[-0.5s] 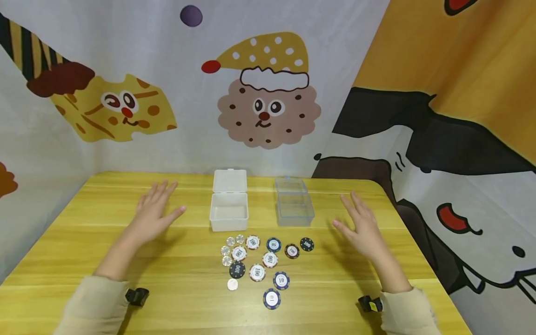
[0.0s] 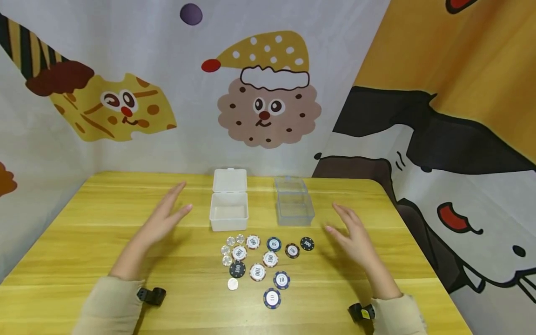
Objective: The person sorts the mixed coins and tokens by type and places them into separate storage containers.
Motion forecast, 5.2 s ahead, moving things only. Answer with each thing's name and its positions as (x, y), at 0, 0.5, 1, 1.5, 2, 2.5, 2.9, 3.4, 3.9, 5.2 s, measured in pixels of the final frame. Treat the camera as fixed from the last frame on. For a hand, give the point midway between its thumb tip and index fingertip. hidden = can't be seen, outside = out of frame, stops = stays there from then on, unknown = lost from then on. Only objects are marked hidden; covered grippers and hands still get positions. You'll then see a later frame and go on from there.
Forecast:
left hand: (188, 193) (196, 195) (204, 197) (210, 204) (212, 207) stops
right hand: (333, 215) (326, 223) (320, 230) (317, 233) (313, 237) (310, 242) stops

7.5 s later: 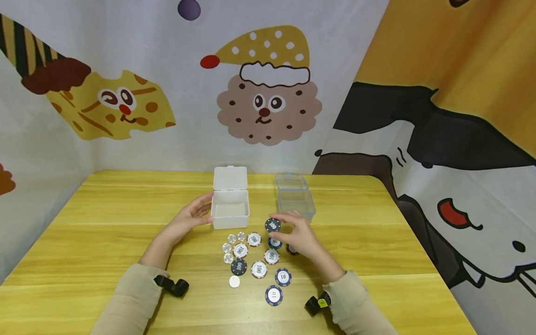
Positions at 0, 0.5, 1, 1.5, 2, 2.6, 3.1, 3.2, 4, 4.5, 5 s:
black poker chip with white marks: (273, 225) (263, 220) (255, 209) (247, 201) (243, 198) (240, 197) (231, 210) stops
right hand: (271, 227) (262, 221) (253, 210) (245, 202) (241, 198) (238, 197) (238, 198) (238, 199) (249, 203) (259, 214) (272, 224)

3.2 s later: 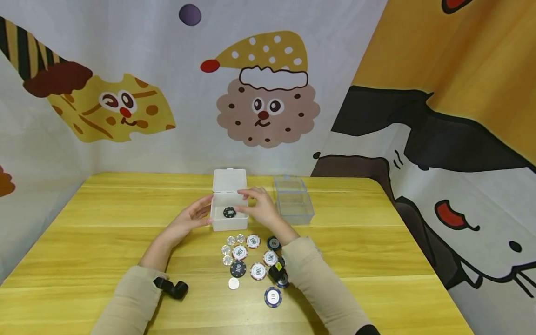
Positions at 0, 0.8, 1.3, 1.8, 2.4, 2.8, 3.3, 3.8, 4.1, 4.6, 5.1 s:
right hand: (237, 200) (249, 205) (258, 215) (271, 225) (284, 240) (291, 244) (292, 250) stops

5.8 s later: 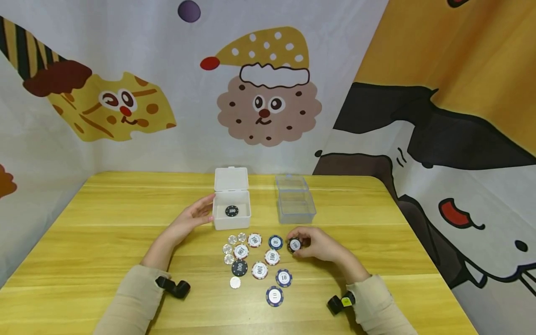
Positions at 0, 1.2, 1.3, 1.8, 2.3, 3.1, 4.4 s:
dark brown chip with white center: (295, 244) (278, 229) (276, 228) (267, 217) (259, 209) (245, 197) hidden
right hand: (292, 249) (277, 231) (275, 229) (266, 218) (258, 209) (243, 197) (239, 202)

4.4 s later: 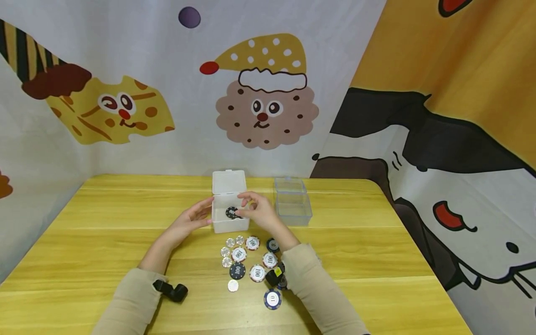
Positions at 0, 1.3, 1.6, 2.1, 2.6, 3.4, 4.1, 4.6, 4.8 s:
right hand: (237, 205) (250, 217) (256, 224) (269, 234) (277, 242) (274, 245) stops

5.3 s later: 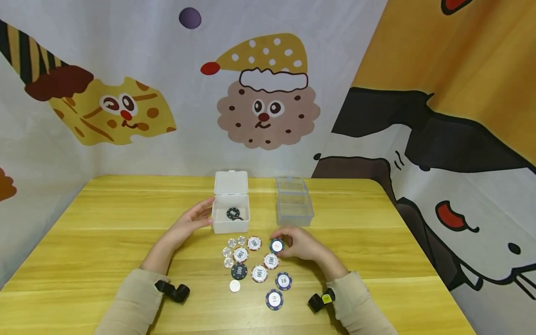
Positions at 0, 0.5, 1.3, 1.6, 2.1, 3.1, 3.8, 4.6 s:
teal-blue chip with white center: (276, 246) (277, 246) (275, 239) (269, 232) (261, 224) (245, 206) (239, 203) (229, 213)
right hand: (275, 249) (275, 249) (274, 242) (267, 235) (260, 226) (243, 207) (237, 203) (238, 204)

